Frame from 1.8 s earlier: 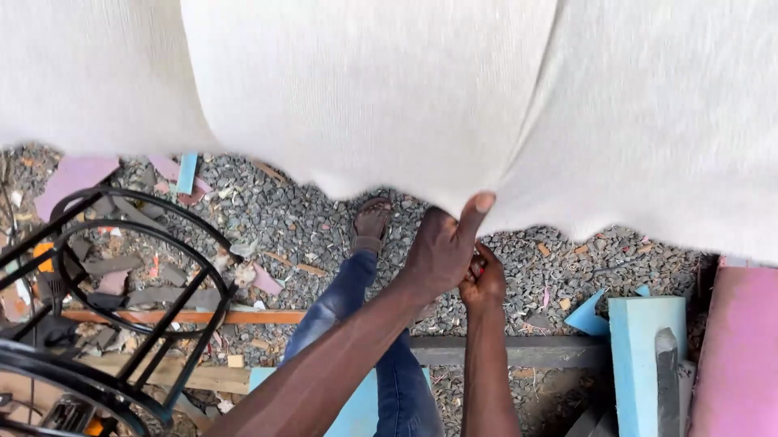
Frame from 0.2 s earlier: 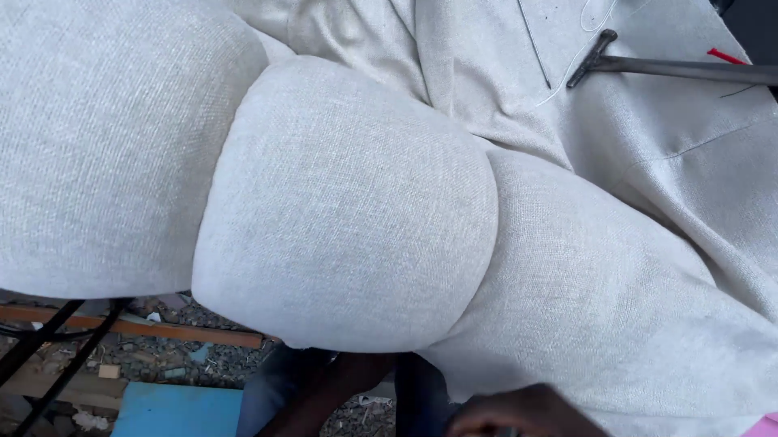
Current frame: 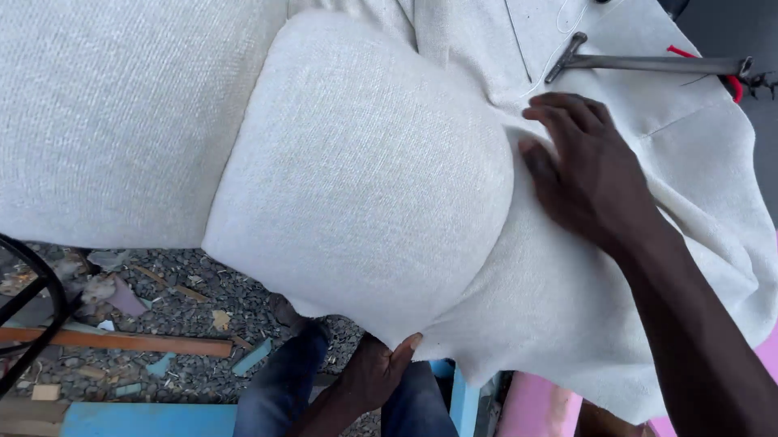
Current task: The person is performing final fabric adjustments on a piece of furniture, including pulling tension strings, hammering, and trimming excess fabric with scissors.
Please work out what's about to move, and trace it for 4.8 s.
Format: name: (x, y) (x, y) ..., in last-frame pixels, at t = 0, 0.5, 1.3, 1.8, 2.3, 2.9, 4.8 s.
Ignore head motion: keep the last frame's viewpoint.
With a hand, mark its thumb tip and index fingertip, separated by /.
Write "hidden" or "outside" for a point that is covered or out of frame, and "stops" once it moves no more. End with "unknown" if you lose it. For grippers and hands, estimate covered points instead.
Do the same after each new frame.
off-white upholstery fabric: (486, 194) (434, 240) (466, 203) (481, 189) (448, 244) (423, 261) (372, 191)
left hand: (418, 346)/(382, 374) (419, 381)/(387, 415) (407, 320)/(386, 344) (412, 308)/(415, 296) (393, 314)/(408, 314) (406, 301)/(420, 286) (400, 247)/(406, 231)
right hand: (540, 150)/(524, 126) (436, 334)/(440, 289) (453, 348)/(403, 334) (450, 346)/(418, 333) (438, 366)/(404, 360) (438, 357)/(397, 349) unknown

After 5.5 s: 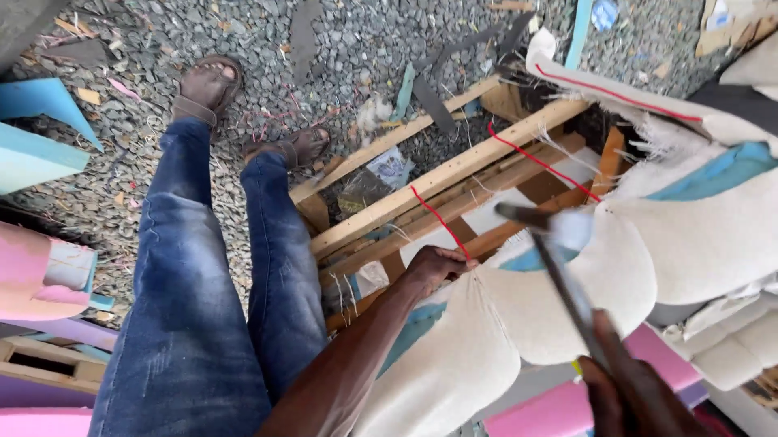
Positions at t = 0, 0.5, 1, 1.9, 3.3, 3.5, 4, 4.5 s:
off-white upholstery fabric: (571, 297) (562, 299) (576, 298) (571, 297) (573, 304) (587, 294) (579, 301) (545, 310)
metal hammer: (563, 285) (558, 360) (544, 344) (511, 306) (505, 303) (554, 287) (536, 326) (473, 314)
left hand: (476, 266)/(468, 263) (472, 269)/(465, 264) (480, 268)/(473, 266) (477, 267)/(471, 262) (471, 270)/(468, 266) (476, 270)/(470, 267) (476, 270)/(470, 267) (455, 271)/(455, 266)
right hand: (579, 370)/(585, 317) (593, 407)/(583, 371) unknown

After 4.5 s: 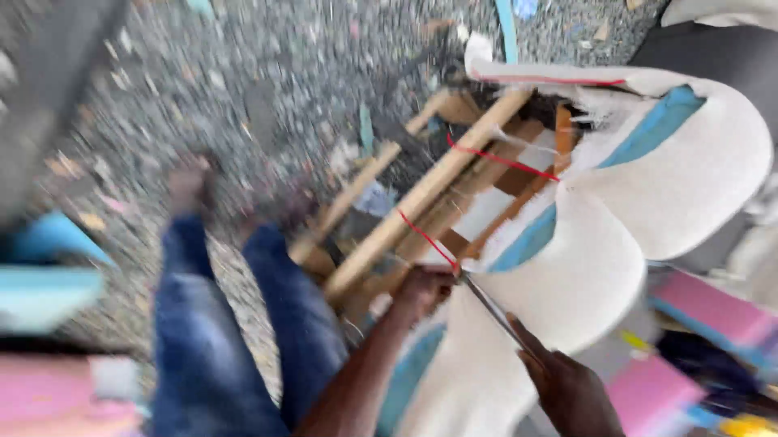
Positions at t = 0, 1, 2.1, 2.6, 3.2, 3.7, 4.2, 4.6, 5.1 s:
off-white upholstery fabric: (559, 285) (594, 357) (580, 381) (575, 370) (542, 409) (542, 405) (513, 395) (513, 377) (530, 395)
metal hammer: (492, 310) (486, 348) stops
left hand: (462, 274)/(461, 269) (594, 350)/(604, 346) (536, 421)/(554, 416) (536, 417)/(560, 413) outside/(432, 436) outside/(455, 386) (457, 419)/(428, 422) (561, 355)/(556, 344) (496, 431)/(497, 413)
right hand: (528, 356)/(520, 315) outside/(537, 426) outside/(536, 430) outside/(533, 431) outside outside outside (395, 435)/outside outside

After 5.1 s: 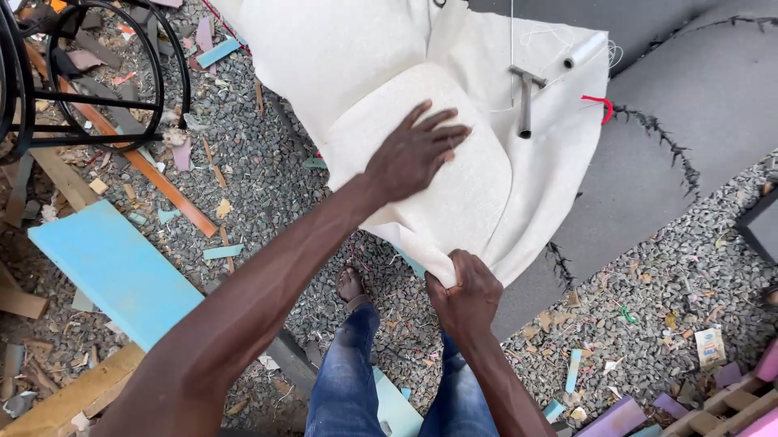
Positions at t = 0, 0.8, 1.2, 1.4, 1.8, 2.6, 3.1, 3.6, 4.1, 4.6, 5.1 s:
off-white upholstery fabric: (432, 109) (437, 103) (444, 104) (442, 109) (431, 109) (413, 103) (416, 119) (415, 112) (417, 119) stops
black-handled scissors: outside outside outside outside outside outside outside outside outside outside (669, 13)
left hand: (461, 158)/(470, 144) (481, 212)/(493, 193) (476, 218)/(490, 201) (495, 268)/(505, 243) (474, 283)/(492, 269) (463, 270)/(493, 260) (470, 270)/(490, 260) (403, 93)/(365, 105) (403, 79)/(357, 90) (404, 78)/(359, 89) (401, 101)/(354, 119)
right hand: (430, 269)/(445, 272) (560, 217)/(537, 202) (555, 202)/(559, 222) (558, 224)/(565, 239) (523, 139)/(521, 117) (496, 97)/(495, 150) (486, 112)/(493, 164) (483, 110)/(481, 153) (459, 4)/(465, 4) outside (692, 54)/(674, 57)

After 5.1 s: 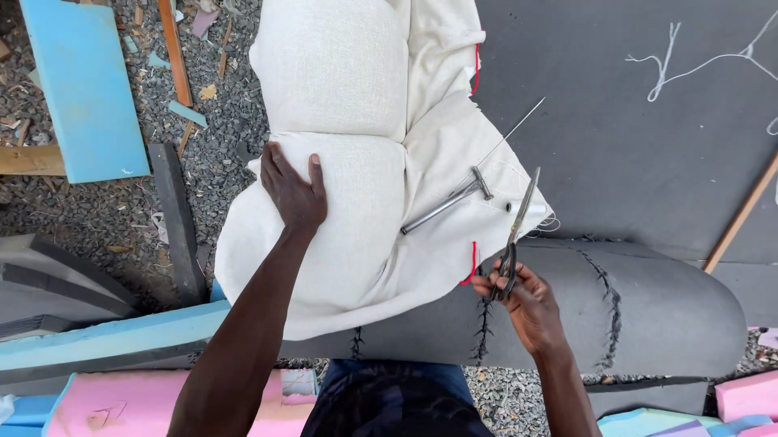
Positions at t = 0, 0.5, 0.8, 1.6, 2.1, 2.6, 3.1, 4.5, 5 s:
black-handled scissors: (512, 243) (464, 416) (467, 421) (512, 362) (476, 323) (482, 326) (475, 306) (467, 301) (462, 299)
left hand: (314, 159)/(276, 144) (380, 323)/(386, 336) (398, 328)/(411, 334) (420, 297)/(406, 297) (441, 291)/(444, 301) (443, 297)/(449, 306) (448, 300)/(451, 310) (451, 294)/(453, 305) (449, 306)/(450, 317)
right hand: (500, 279)/(496, 271) (468, 432)/outside (470, 422)/outside (521, 359)/(530, 387) (491, 315)/(495, 342) (495, 323)/(500, 346) (485, 297)/(490, 322) (470, 282)/(475, 315) (470, 284)/(478, 312)

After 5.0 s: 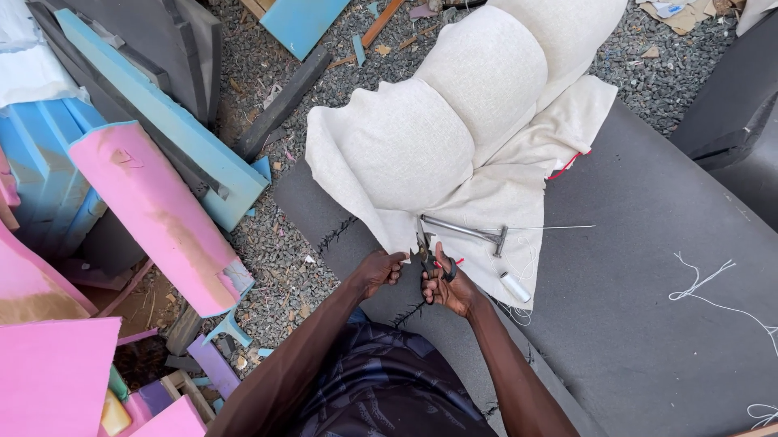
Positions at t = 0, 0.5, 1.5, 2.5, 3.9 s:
black-handled scissors: (424, 250) (422, 241) (421, 236) (465, 273) (552, 303)
left hand: (409, 257)/(403, 265) (409, 256)/(402, 264) (400, 259)/(392, 269) (364, 252)/(356, 269) (406, 133)/(390, 108)
right hand: (438, 246)/(423, 278) (435, 238)/(424, 270) (433, 226)/(427, 254) (454, 273)/(459, 291) (547, 309)/(546, 314)

